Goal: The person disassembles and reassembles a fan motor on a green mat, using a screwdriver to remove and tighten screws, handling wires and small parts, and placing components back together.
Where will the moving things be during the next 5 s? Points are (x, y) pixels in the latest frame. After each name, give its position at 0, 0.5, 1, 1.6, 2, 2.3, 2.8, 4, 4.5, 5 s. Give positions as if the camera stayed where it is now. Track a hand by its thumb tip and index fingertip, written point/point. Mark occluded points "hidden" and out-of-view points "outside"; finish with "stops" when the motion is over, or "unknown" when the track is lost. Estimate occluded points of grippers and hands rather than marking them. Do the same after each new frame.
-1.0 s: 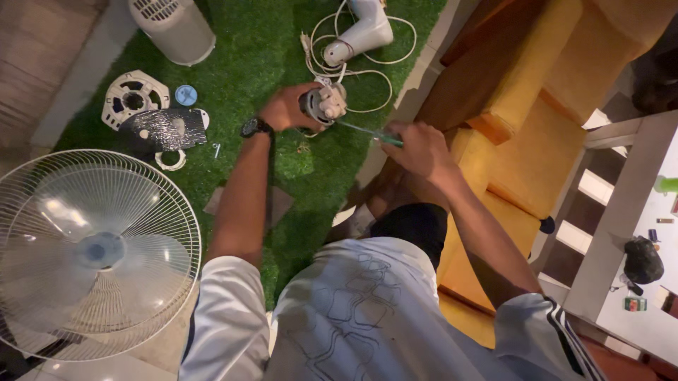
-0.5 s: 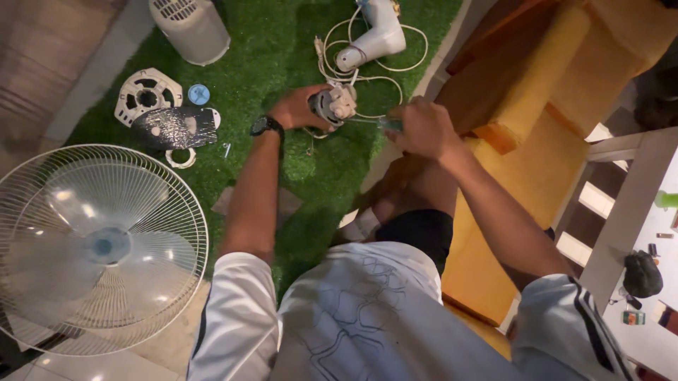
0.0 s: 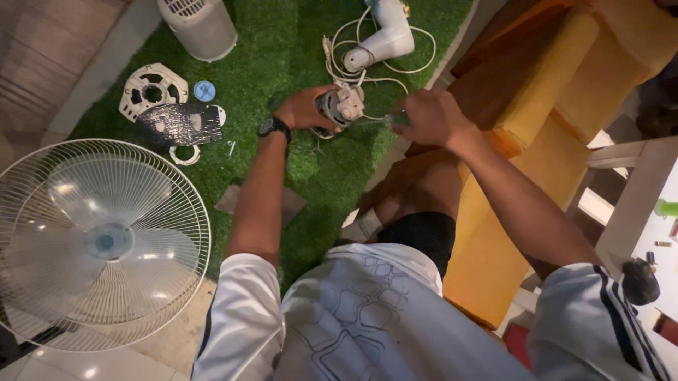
metal fan motor with white gearbox: (342, 105) (342, 103) (338, 107) (340, 109) (342, 114) (357, 135) (365, 144) stops
green-handled screwdriver: (386, 120) (385, 116) (380, 115) (383, 111) (383, 119) (414, 162) (413, 172) (372, 179) (312, 158) (312, 158)
small black capacitor with wires: hidden hidden hidden hidden hidden (276, 151) (276, 151) (296, 198) (347, 217) (411, 209)
left hand: (335, 132)/(337, 88) (335, 131)/(339, 91) (334, 134)/(335, 92) (332, 135)/(335, 95) (335, 138)/(337, 97) (347, 154)/(352, 113) (348, 161)/(362, 123) (309, 210)/(301, 199) (352, 225)/(340, 199) (379, 199)/(372, 182)
right hand: (396, 128)/(396, 114) (396, 124)/(402, 110) (396, 116)/(398, 107) (397, 124)/(404, 109) (397, 126)/(400, 115) (420, 174)/(427, 166) (413, 181)/(414, 186) (376, 195)/(374, 196) (347, 196)/(350, 175) (403, 213)/(402, 202)

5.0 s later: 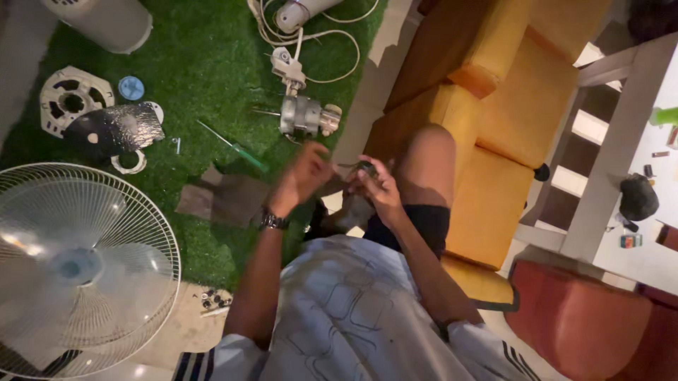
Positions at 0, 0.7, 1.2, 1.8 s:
metal fan motor with white gearbox: (307, 116) (307, 122) (315, 127) (333, 124)
small black capacitor with wires: (367, 169) (374, 172) (358, 181) (364, 179)
left hand: (334, 165)/(322, 149) (322, 136)/(277, 103) (328, 145)/(304, 93) (345, 127)/(336, 93)
right hand: (362, 175)/(359, 163) (363, 176)/(368, 168) (346, 183)/(348, 172) (363, 179)/(363, 171)

